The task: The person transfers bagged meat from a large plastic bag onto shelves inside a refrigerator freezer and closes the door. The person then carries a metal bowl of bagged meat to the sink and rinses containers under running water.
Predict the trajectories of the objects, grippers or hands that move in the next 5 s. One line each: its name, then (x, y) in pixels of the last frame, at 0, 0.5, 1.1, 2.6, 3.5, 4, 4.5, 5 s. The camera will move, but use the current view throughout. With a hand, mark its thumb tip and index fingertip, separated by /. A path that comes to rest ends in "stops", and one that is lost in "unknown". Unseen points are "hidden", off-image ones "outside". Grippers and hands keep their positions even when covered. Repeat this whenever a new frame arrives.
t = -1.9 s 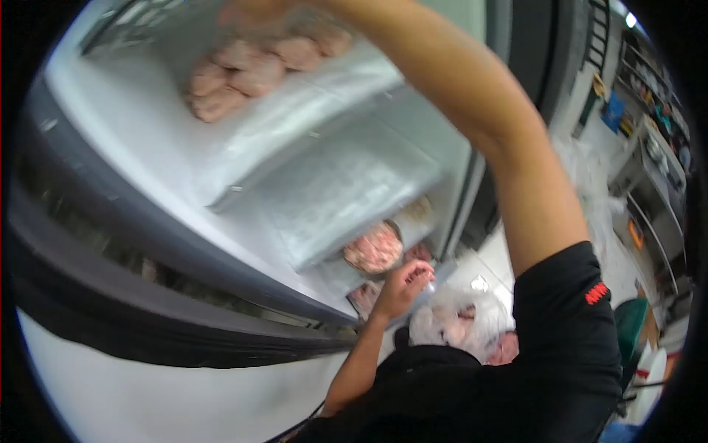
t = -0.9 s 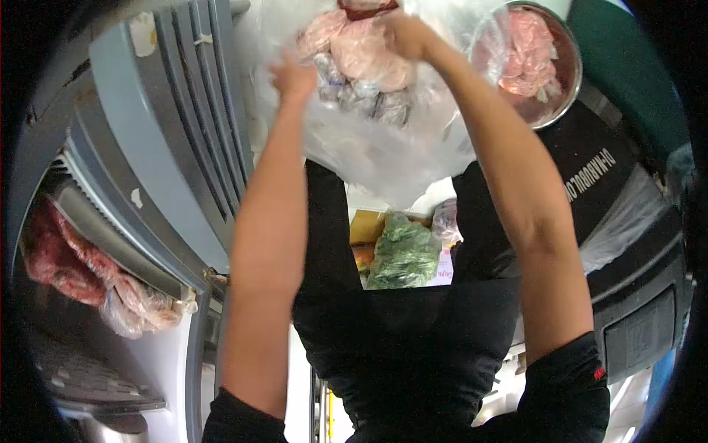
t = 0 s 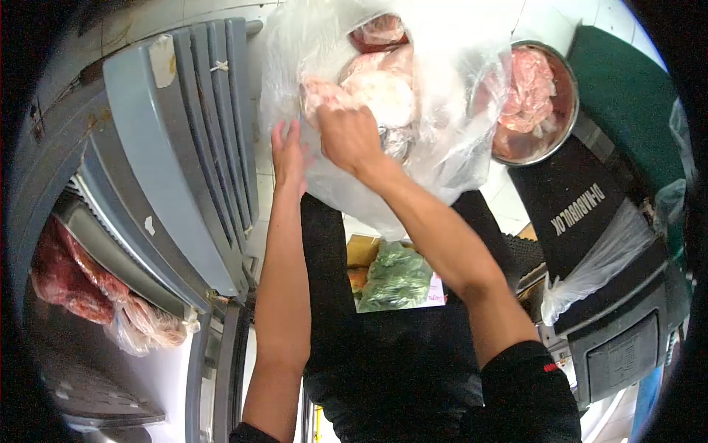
large clear plastic bag: (387, 122) (388, 242) stops
bag of marbled pink meat: (325, 100) (324, 189) (331, 207) hidden hidden hidden hidden hidden
bag of pale pink meat: (382, 91) (382, 91) (377, 119) hidden hidden hidden hidden hidden
left hand: (301, 125)/(290, 125) (305, 164)/(328, 156) (312, 193)/(327, 177) unknown
right hand: (328, 130)/(332, 127) (343, 55)/(342, 54) (385, 114)/(382, 100) unknown

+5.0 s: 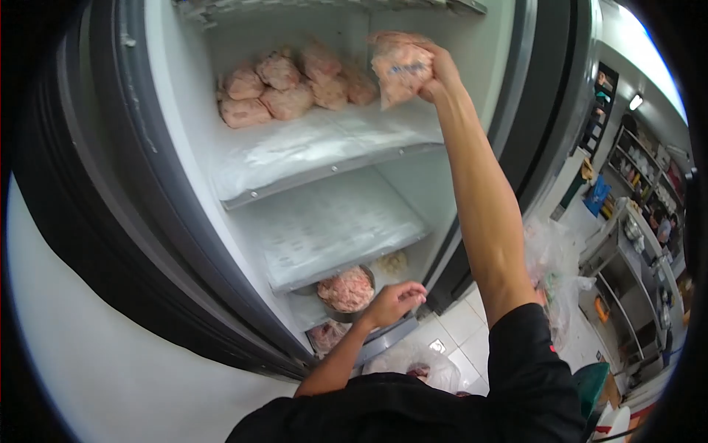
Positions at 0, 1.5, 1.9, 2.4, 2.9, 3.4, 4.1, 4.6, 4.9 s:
large clear plastic bag: (415, 368) (415, 368) (415, 368) (415, 382) (410, 384) (387, 405) (388, 399) (379, 405) (367, 420)
bag of grey seafood: hidden hidden hidden (399, 384) (399, 384) (399, 384) (395, 370) (389, 376) (389, 376)
left hand: (420, 299)/(423, 292) (437, 379)/(437, 376) (394, 410)/(396, 406) (382, 379)/(377, 364) (392, 377)/(396, 361) (376, 412)/(373, 406) (387, 366)/(388, 349) (389, 368)/(389, 367) (385, 394)/(388, 391)
right hand: (416, 39)/(404, 39) (489, 344)/(487, 335) (404, 404)/(402, 403) (410, 398)/(408, 400) (403, 403)/(407, 398) (398, 401)/(402, 399) (405, 369)/(405, 368) (390, 408)/(390, 404) (385, 409)/(387, 405)

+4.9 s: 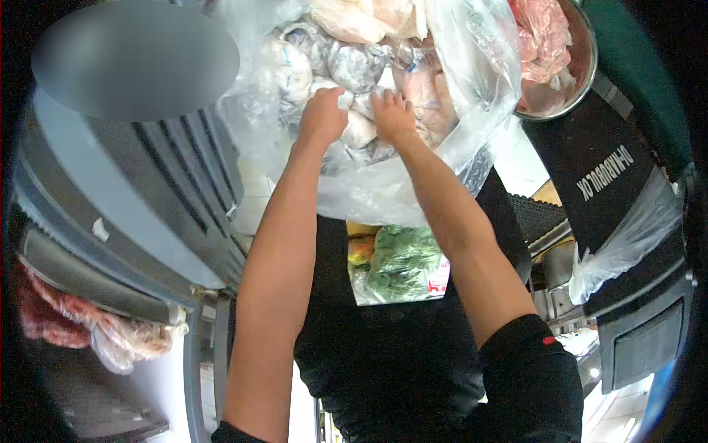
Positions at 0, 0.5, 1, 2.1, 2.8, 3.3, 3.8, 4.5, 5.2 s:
small bag of white meat: (374, 105) (499, 121) (583, 68) (583, 68) (583, 68) hidden hidden hidden hidden
bag of white meat with blue tape: (330, 94) (332, 98) (349, 137) (550, 80) (550, 80) hidden hidden hidden hidden
knotted bag of white meat: hidden (430, 137) (430, 137) (386, 118) (482, 137) (570, 65) stops
knotted bag of white meat: (290, 69) (290, 69) (290, 69) (290, 69) (286, 71) (378, 136) (544, 92) stops
bag of pale chicken: (400, 16) (400, 16) (400, 16) (400, 16) (400, 16) (400, 16) (400, 16) outside (450, 95)
left hand: (344, 111)/(342, 92) (351, 123)/(350, 122) (372, 185)/(373, 178) (325, 165)/(307, 148) (295, 91)/(290, 83) (414, 183)/(404, 184) (508, 164)/(507, 138) (342, 28)/(315, 28) (321, 10)/(310, 14)
right hand: (383, 113)/(379, 97) (512, 149)/(510, 124) (535, 114)/(530, 86) (379, 112)/(377, 108) (515, 168)/(517, 137) (615, 119)/(611, 102) (656, 143)/(653, 121) (421, 5)/outside (470, 108)/(456, 99)

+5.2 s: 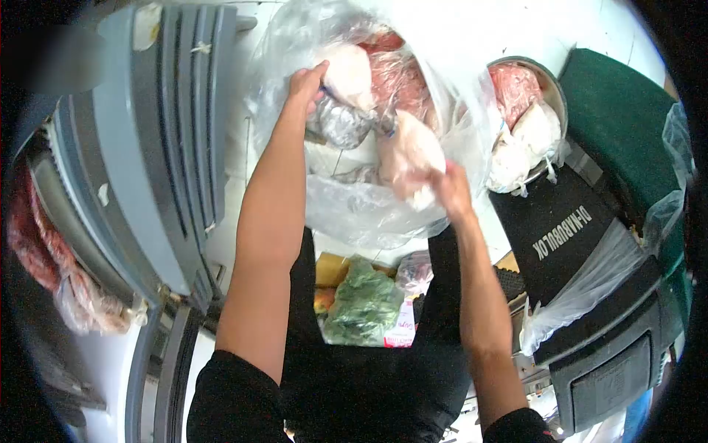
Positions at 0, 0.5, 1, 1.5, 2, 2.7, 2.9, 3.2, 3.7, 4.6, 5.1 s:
bag of pale chicken: (347, 75) (340, 114) outside hidden hidden hidden hidden hidden hidden hidden hidden
bag of pale chicken: (413, 157) (419, 195) hidden hidden hidden hidden hidden hidden hidden hidden hidden
bag of pink chicken: hidden hidden hidden hidden hidden hidden hidden hidden hidden (434, 161) (407, 176)
bag of pink chicken: hidden hidden hidden hidden hidden hidden hidden hidden hidden (401, 185) (385, 198)
left hand: (326, 69)/(317, 69) (322, 120)/(321, 105) unknown
right hand: (431, 171)/(420, 163) (434, 223)/(424, 214) unknown

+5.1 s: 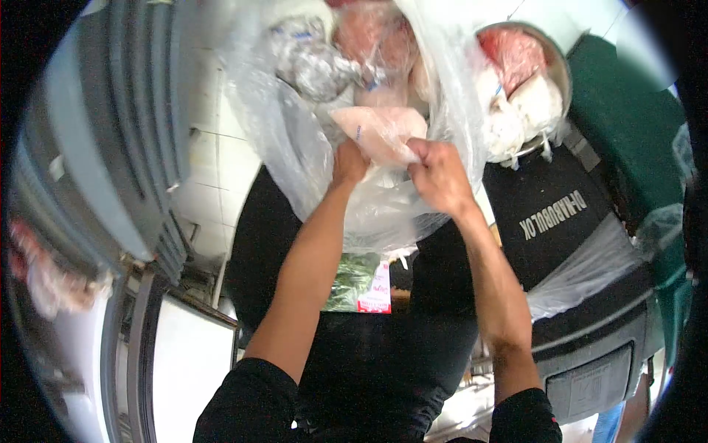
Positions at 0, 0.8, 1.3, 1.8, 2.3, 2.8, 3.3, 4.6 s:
bag of pink chicken: (360, 155) (124, 426) outside hidden hidden hidden hidden hidden
left hand: (368, 155)/(362, 142) (137, 424)/(128, 414) outside/(121, 441) unknown

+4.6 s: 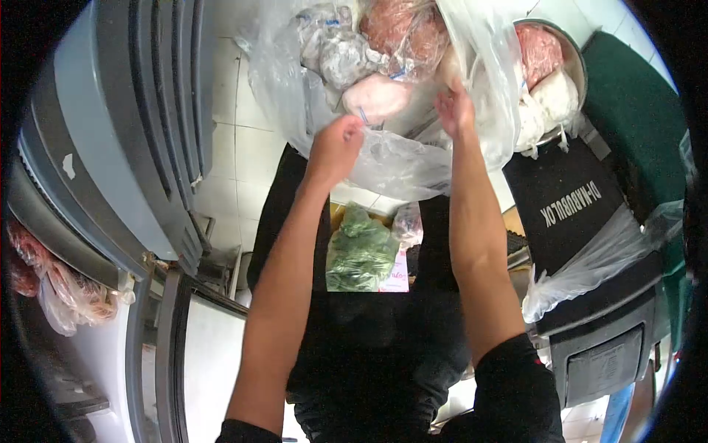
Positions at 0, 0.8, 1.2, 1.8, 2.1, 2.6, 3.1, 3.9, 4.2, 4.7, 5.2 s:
bag of pink chicken: (451, 69) (425, 138) (612, 401) hidden hidden hidden hidden hidden hidden hidden hidden
bag of pink chicken with blue tape: (377, 99) (398, 95) (343, 196) (232, 418) (274, 365) (299, 372) (230, 430) hidden hidden hidden hidden
left hand: (359, 131)/(359, 121) (394, 112)/(386, 106) (330, 218)/(330, 213) (244, 434)/(227, 415) (271, 372)/(266, 363) (292, 374)/(300, 369) (233, 437)/(232, 431) unknown
right hand: (441, 80)/(440, 79) (436, 153)/(432, 142) outside/(588, 410) unknown

